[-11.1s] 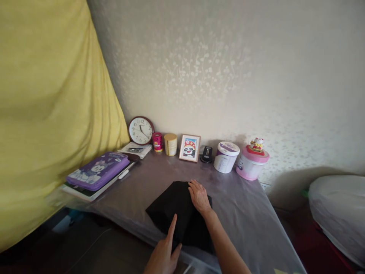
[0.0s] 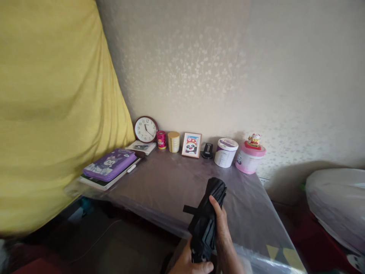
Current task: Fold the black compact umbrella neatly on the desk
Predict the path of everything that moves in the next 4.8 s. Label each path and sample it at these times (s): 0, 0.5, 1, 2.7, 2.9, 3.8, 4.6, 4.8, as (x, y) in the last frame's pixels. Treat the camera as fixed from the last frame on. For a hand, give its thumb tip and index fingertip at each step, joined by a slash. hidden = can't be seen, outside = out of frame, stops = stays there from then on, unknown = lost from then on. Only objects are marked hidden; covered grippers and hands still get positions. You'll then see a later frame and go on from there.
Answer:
black compact umbrella: (206, 219) (207, 221) (205, 220) (206, 221) (207, 221) (207, 219) (194, 211) (191, 209)
left hand: (211, 265)/(208, 238) (205, 268)/(199, 236) unknown
right hand: (211, 198)/(208, 197) (211, 198)/(206, 201) (208, 196)/(206, 199) (213, 199)/(218, 200) (217, 199)/(220, 199) (216, 207)/(221, 203) (245, 212)/(242, 207) (243, 215)/(238, 209)

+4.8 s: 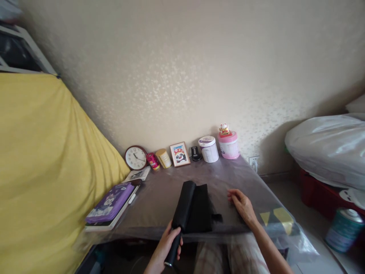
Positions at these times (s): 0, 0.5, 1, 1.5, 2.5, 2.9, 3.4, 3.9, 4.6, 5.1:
black compact umbrella: (189, 211) (188, 209) (185, 208) (179, 194) (201, 195) (206, 198) (201, 201) (196, 202) (198, 199) (201, 199)
left hand: (181, 226)/(177, 221) (169, 244)/(181, 215) (164, 238)/(170, 210) (169, 224)/(167, 209) (183, 228)/(183, 217) (187, 235)/(188, 221) (187, 235)/(188, 223) (189, 232)/(189, 216) (196, 225)/(187, 209) (198, 224)/(188, 215)

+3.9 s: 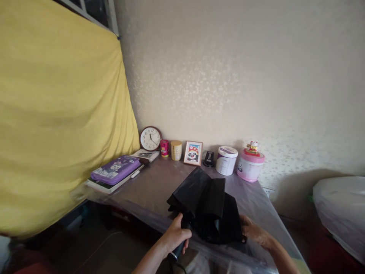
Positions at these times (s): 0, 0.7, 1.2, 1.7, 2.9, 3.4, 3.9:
black compact umbrella: (204, 209) (205, 205) (206, 207) (214, 214) (212, 208) (216, 218) (219, 221)
left hand: (189, 235)/(190, 218) (197, 232)/(189, 210) (199, 231)/(187, 216) (195, 241)/(192, 218) unknown
right hand: (233, 230)/(232, 229) (257, 236)/(252, 233) (270, 239)/(268, 236) unknown

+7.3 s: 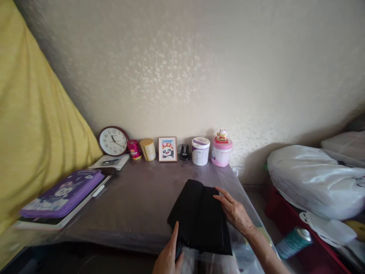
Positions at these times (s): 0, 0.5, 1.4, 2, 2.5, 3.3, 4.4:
black compact umbrella: (199, 217) (195, 217) stops
right hand: (225, 205)/(213, 198) (203, 199)/(195, 197) (181, 196)/(177, 196) (179, 197)/(180, 198) (180, 203)/(180, 205) (179, 215)/(174, 216) (214, 193)/(213, 195)

